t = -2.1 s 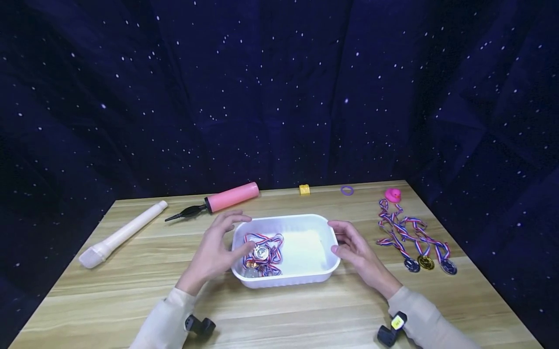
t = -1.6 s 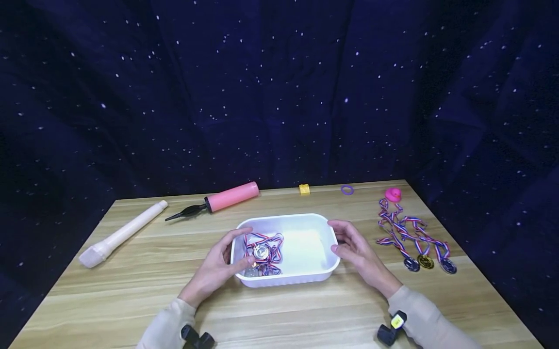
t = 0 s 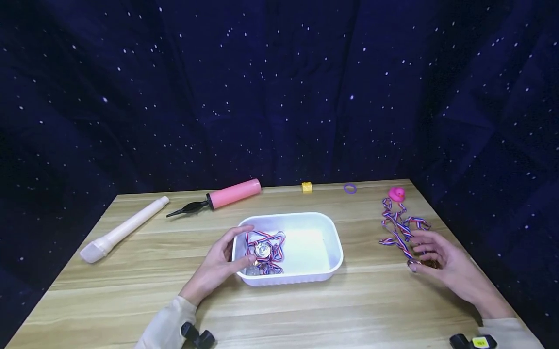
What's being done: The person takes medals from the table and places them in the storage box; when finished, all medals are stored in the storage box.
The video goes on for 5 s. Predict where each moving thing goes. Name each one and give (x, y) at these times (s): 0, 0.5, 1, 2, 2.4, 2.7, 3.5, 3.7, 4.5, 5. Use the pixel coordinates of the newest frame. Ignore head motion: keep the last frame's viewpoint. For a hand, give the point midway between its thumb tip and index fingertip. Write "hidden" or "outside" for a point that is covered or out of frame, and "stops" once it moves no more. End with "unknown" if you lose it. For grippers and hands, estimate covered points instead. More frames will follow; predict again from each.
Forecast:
silver medal with striped ribbon: (412, 264) (414, 264) (412, 265) (398, 249) (396, 234) (397, 205) (383, 149) (375, 138) (327, 187) (318, 226)
right hand: (402, 247) (401, 259) (396, 264) (386, 249) (388, 233) (387, 207) (372, 152) (365, 142) (320, 185) (311, 218)

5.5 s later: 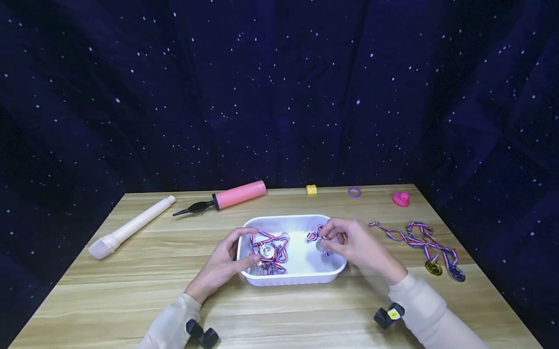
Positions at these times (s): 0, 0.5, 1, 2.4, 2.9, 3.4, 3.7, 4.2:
silver medal with striped ribbon: (322, 246) (322, 257) (317, 265) stops
right hand: (315, 240) (314, 251) (314, 256) (391, 217) (424, 242) (423, 257) (421, 266) (419, 267)

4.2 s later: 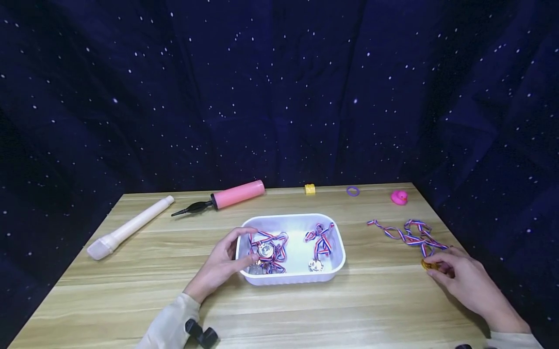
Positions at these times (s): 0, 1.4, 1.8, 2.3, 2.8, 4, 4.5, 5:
gold medal with striped ribbon: (431, 264) (419, 254) (420, 245) (414, 210) (389, 177) (319, 219) (317, 239) (316, 255)
right hand: (417, 265) (407, 254) (410, 243) (402, 209) (376, 175) (313, 219) (310, 236) (308, 248)

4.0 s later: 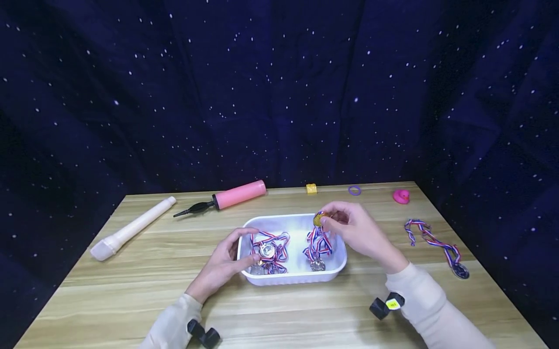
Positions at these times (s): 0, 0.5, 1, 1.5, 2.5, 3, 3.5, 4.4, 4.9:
gold medal with striped ribbon: (321, 219) (318, 239) (318, 255) (316, 260) stops
silver medal with striped ribbon: (460, 270) (460, 270) (460, 270) (460, 270) (460, 270) (460, 270) (460, 270) (455, 268) (439, 265)
right hand: (314, 219) (311, 236) (309, 248) (309, 240) (398, 208) (438, 228) (440, 249) (438, 263) (424, 260)

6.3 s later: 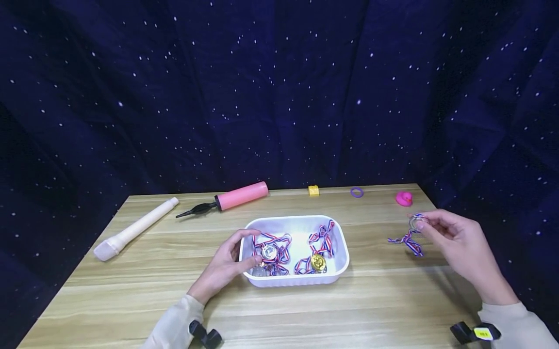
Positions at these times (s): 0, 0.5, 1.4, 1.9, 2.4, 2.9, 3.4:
silver medal with striped ribbon: (417, 223) (398, 192) (349, 143) (331, 143) (322, 196) (322, 226) (321, 248)
right hand: (408, 221) (390, 191) (343, 139) (325, 141) (317, 192) (317, 223) (314, 245)

